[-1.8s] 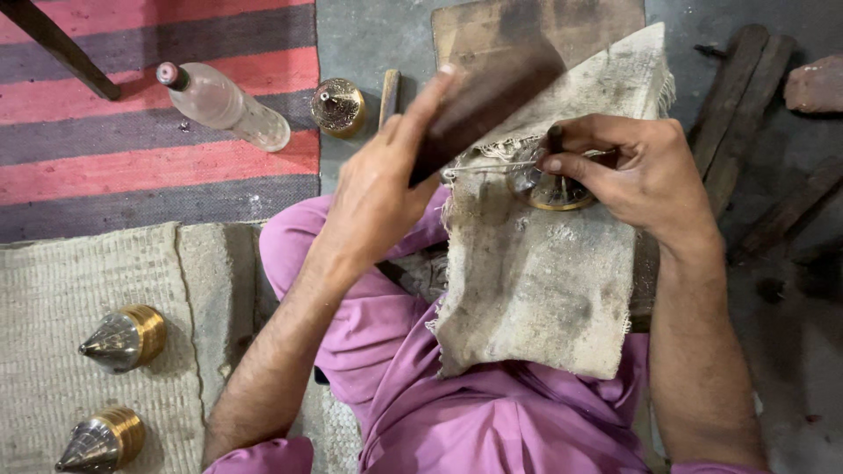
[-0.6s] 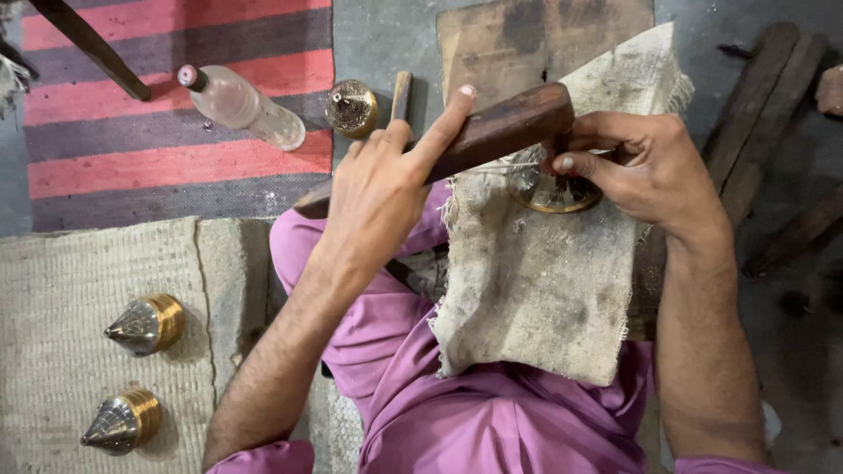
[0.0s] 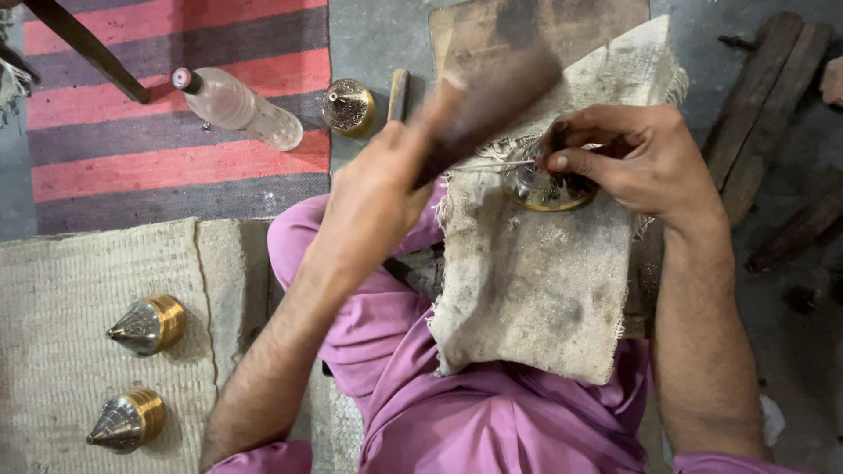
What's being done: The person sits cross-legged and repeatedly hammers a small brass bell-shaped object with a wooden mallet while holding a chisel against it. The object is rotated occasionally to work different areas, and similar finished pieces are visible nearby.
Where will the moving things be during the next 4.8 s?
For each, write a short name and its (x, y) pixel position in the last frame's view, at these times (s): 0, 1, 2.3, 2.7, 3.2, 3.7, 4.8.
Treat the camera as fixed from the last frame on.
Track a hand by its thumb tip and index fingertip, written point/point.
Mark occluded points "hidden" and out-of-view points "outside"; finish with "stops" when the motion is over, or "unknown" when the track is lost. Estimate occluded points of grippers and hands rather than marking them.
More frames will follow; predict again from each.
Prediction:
dark wooden mallet: (450, 132) (441, 143) (409, 254) (406, 259) (406, 259) (406, 259) (439, 155)
thin dark metal chisel: (557, 140) (561, 143) (646, 78) (688, 64) (700, 62) (609, 135) (577, 139)
engraved brass bell-shaped cone: (552, 182) (552, 182) (552, 182) (559, 168) (569, 164) (561, 173) (550, 181)
left hand: (419, 169)/(453, 88) (423, 170)/(456, 80) (415, 287)/(426, 222) (588, 210)/(534, 120) (591, 204)/(556, 110) (563, 215)/(550, 116) (432, 195)/(425, 138)
right hand: (559, 162)/(554, 139) (567, 158)/(556, 130) (653, 66)/(647, 60) (702, 34)/(708, 21) (713, 21)/(717, 22) (605, 143)/(609, 127) (571, 140)/(569, 116)

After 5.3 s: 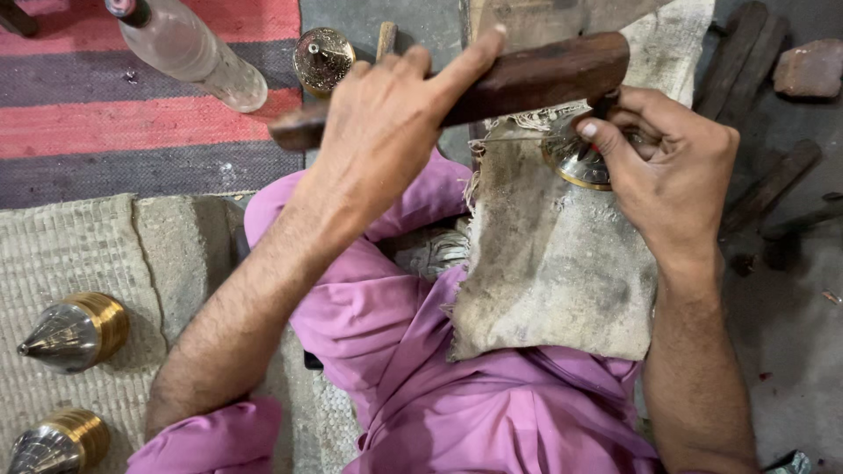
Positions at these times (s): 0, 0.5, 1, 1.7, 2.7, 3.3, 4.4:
dark wooden mallet: (458, 92) (462, 89) (462, 97) (458, 102) (478, 94) (461, 109) (457, 114)
thin dark metal chisel: (599, 115) (595, 112) (585, 116) (582, 118) stops
left hand: (423, 87)/(497, 25) (415, 94)/(497, 23) (417, 111)/(488, 35) (418, 123)/(475, 41) (440, 138)/(469, 30) (424, 136)/(475, 54) (417, 140)/(467, 60)
right hand: (587, 121)/(599, 101) (583, 121)/(594, 106) (577, 123)/(590, 101) (574, 123)/(581, 98) (567, 128)/(576, 103) (570, 132)/(574, 110) (571, 133)/(572, 107)

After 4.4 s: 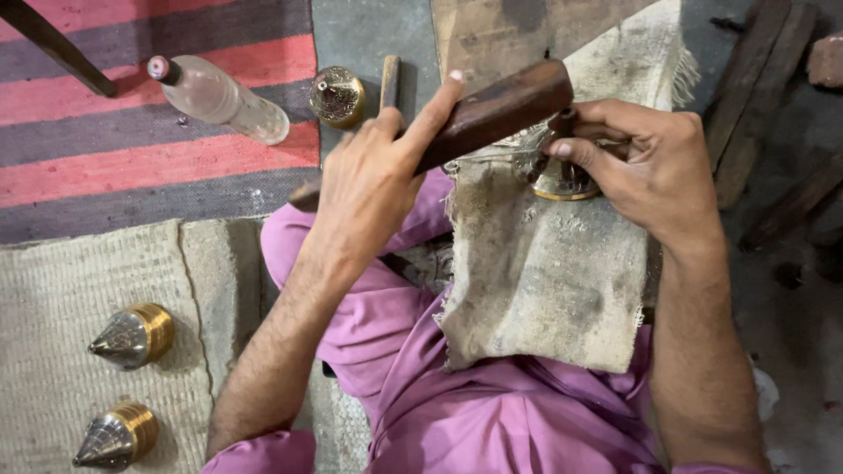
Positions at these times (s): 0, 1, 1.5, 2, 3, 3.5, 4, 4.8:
dark wooden mallet: (443, 134) (449, 124) (451, 119) (444, 133) (404, 265) (404, 265) (418, 265) (415, 177)
thin dark metal chisel: (565, 132) (565, 129) (566, 130) (564, 130) (683, 64) (652, 87) (614, 116) (599, 116)
engraved brass bell-shaped cone: (564, 170) (564, 170) (564, 170) (564, 170) (564, 170) (582, 143) (565, 163) (565, 163)
left hand: (415, 160)/(449, 84) (423, 166)/(447, 70) (424, 168)/(441, 60) (410, 158)/(456, 80) (525, 197)/(481, 119) (621, 166)/(625, 47) (464, 248)/(443, 186) (458, 208)/(441, 156)
right hand: (560, 145)/(559, 119) (563, 146)/(560, 124) (562, 146)/(559, 122) (562, 149)/(556, 124) (717, 36)/(703, 36) (681, 26)/(678, 22) (608, 116)/(610, 97) (591, 122)/(589, 92)

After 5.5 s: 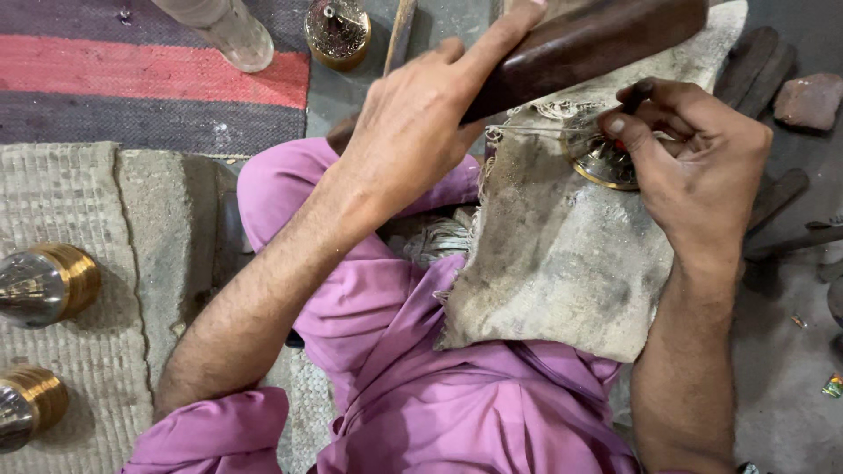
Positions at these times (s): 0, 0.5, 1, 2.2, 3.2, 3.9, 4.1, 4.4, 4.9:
dark wooden mallet: (524, 72) (496, 88) (490, 89) (512, 90) (509, 88) (510, 81) (517, 83) (510, 99) (499, 97)
thin dark metal chisel: (628, 108) (619, 112) (618, 108) (605, 117) (599, 116) (591, 120) (592, 120) (586, 123) (577, 126)
left hand: (459, 101)/(527, 10) (448, 103)/(518, 13) (442, 111)/(514, 24) (442, 114)/(508, 33) (447, 122)/(506, 25) (440, 130)/(503, 41) (440, 130)/(502, 25) (442, 127)/(509, 31) (431, 126)/(495, 27)
right hand: (625, 115)/(632, 93) (605, 117)/(624, 100) (613, 118)/(621, 93) (596, 124)/(606, 98) (591, 125)/(596, 100) (584, 136)/(591, 109) (585, 132)/(586, 109) (580, 135)/(586, 108) (573, 138)/(576, 112)

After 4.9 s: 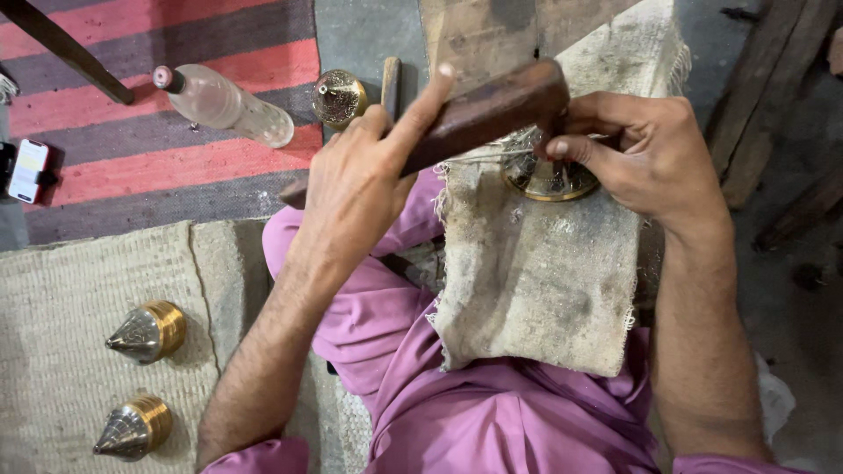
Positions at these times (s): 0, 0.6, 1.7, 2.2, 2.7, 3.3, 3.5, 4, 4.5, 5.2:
dark wooden mallet: (435, 134) (436, 133) (442, 120) (451, 105) (415, 130) (412, 301) (427, 313) (427, 313) (419, 330) (410, 224)
thin dark metal chisel: (557, 136) (554, 137) (554, 133) (554, 130) (646, 78) (695, 101) (689, 101) (687, 98) (656, 109) (590, 99)
left hand: (414, 164)/(435, 73) (413, 162)/(440, 74) (414, 153)/(445, 62) (422, 154)/(447, 49) (391, 178)/(399, 90) (443, 284)/(433, 219) (492, 193)/(474, 128) (496, 166)/(497, 151) (442, 287)/(432, 244) (452, 253)/(418, 192)
right hand: (554, 148)/(553, 122) (555, 149)/(552, 123) (559, 148)/(553, 123) (556, 149)/(548, 125) (649, 67)/(646, 71) (704, 70)/(712, 61) (694, 58)/(709, 49) (696, 52)/(707, 42) (652, 95)/(666, 75) (585, 101)/(590, 88)

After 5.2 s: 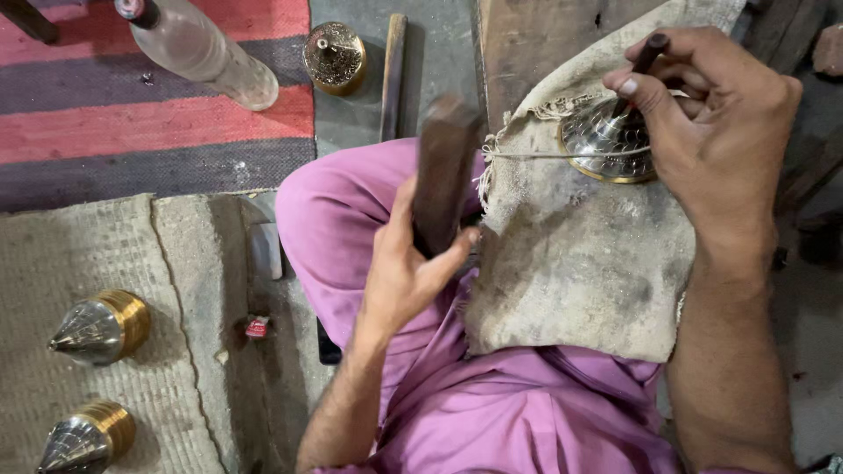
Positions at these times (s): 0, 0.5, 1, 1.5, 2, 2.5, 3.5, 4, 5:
dark wooden mallet: (440, 204) (469, 91) (486, 58) (494, 49) (504, 51) (493, 70) (480, 87) (487, 75) (498, 77)
thin dark metal chisel: (635, 78) (631, 73) (628, 77) (625, 74) (621, 76) (618, 76) (598, 89) (586, 84) (578, 83)
left hand: (468, 236)/(433, 169) (453, 138)/(448, 50) (435, 72)/outside (448, 82)/outside (454, 92)/outside (441, 96)/outside (432, 122)/(469, 22) (433, 121)/(463, 22) (421, 118)/(471, 11)
right hand: (628, 79)/(637, 65) (636, 73)/(636, 56) (625, 69)/(639, 56) (626, 68)/(630, 49) (618, 70)/(623, 41) (611, 72)/(621, 43) (595, 78)/(591, 52) (577, 92)/(579, 63) (575, 91)/(566, 69)

